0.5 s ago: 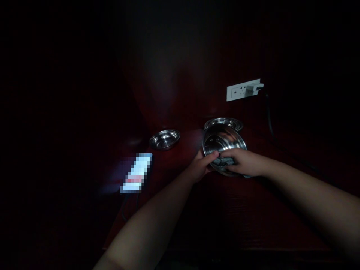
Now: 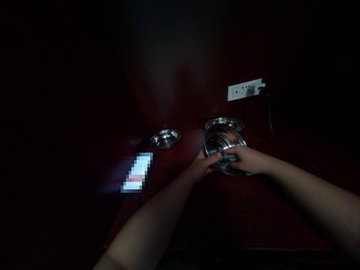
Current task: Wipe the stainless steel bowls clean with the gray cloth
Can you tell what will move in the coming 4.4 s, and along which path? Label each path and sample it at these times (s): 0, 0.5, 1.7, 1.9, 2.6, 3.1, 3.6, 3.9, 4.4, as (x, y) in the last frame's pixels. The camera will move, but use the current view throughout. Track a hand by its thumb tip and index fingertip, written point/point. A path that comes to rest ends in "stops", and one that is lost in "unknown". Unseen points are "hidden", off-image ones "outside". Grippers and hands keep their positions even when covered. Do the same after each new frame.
gray cloth: (226, 157) (226, 159) (226, 160) (227, 160) (227, 158) (228, 158) (227, 158) (227, 159) (232, 142)
right hand: (229, 163)/(222, 162) (227, 166)/(221, 165) (227, 167)/(222, 166) (228, 166)/(223, 165) (230, 165)/(222, 163) (231, 163)/(222, 160) (232, 163)/(223, 161) (232, 166)/(223, 164) (237, 149)/(231, 144)

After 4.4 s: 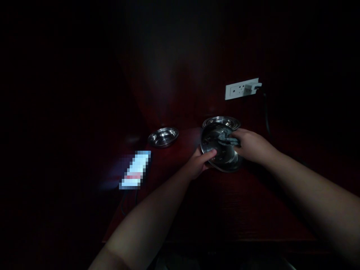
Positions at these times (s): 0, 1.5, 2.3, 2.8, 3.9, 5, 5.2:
gray cloth: (228, 140) (223, 154) (223, 156) stops
right hand: (233, 147)/(227, 143) (228, 158)/(221, 157) (225, 163)/(220, 162) (223, 164)/(219, 163) (224, 165)/(216, 163) (222, 165)/(216, 164) (225, 162)/(217, 161)

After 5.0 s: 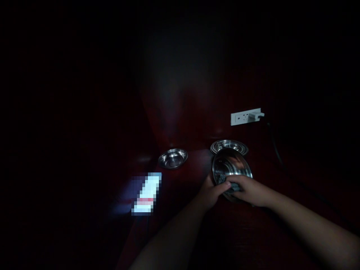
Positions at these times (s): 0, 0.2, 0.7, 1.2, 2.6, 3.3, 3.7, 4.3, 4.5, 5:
gray cloth: (233, 186) (233, 183) (234, 182) (235, 183) (234, 177) (234, 184) (235, 181) (235, 182) (235, 182) (235, 174)
right hand: (234, 192)/(228, 191) (237, 189)/(228, 188) (237, 187)/(230, 185) (238, 189)/(230, 186) (238, 183)/(235, 183) (232, 192)/(227, 189) (237, 189)/(230, 185) (234, 191)/(230, 188) (235, 190)/(231, 188) (235, 181)/(233, 179)

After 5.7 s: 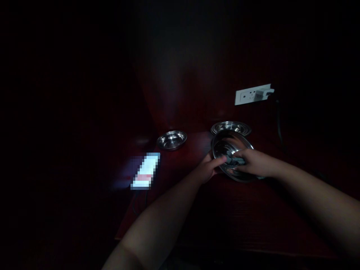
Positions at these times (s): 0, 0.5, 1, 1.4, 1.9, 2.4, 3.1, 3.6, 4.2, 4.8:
left hand: (226, 158)/(226, 149) (226, 157)/(226, 150) (230, 162)/(224, 146) (233, 166)/(227, 146) (232, 165)/(227, 146) (232, 164)/(225, 146) (232, 168)/(222, 144) (231, 164)/(222, 146) (229, 163)/(223, 147) (227, 159)/(221, 145)

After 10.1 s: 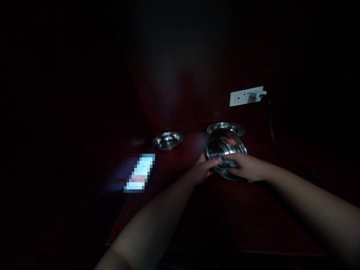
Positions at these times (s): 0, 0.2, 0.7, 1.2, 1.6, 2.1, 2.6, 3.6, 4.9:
gray cloth: (228, 164) (228, 163) (226, 158) (225, 153) (227, 160) (228, 165) (228, 161) (223, 150) (226, 166)
left hand: (222, 160)/(217, 146) (222, 160)/(217, 146) (221, 160)/(218, 147) (222, 160)/(218, 149) (222, 160)/(218, 148) (222, 161)/(218, 147) (222, 159)/(218, 146) (217, 154)/(222, 152) (213, 149)/(220, 150)
right hand: (229, 170)/(220, 167) (229, 170)/(221, 168) (229, 166)/(222, 163) (227, 159)/(224, 154) (225, 167)/(221, 164) (221, 170)/(214, 165) (229, 167)/(219, 163) (231, 158)/(220, 153) (227, 175)/(221, 175)

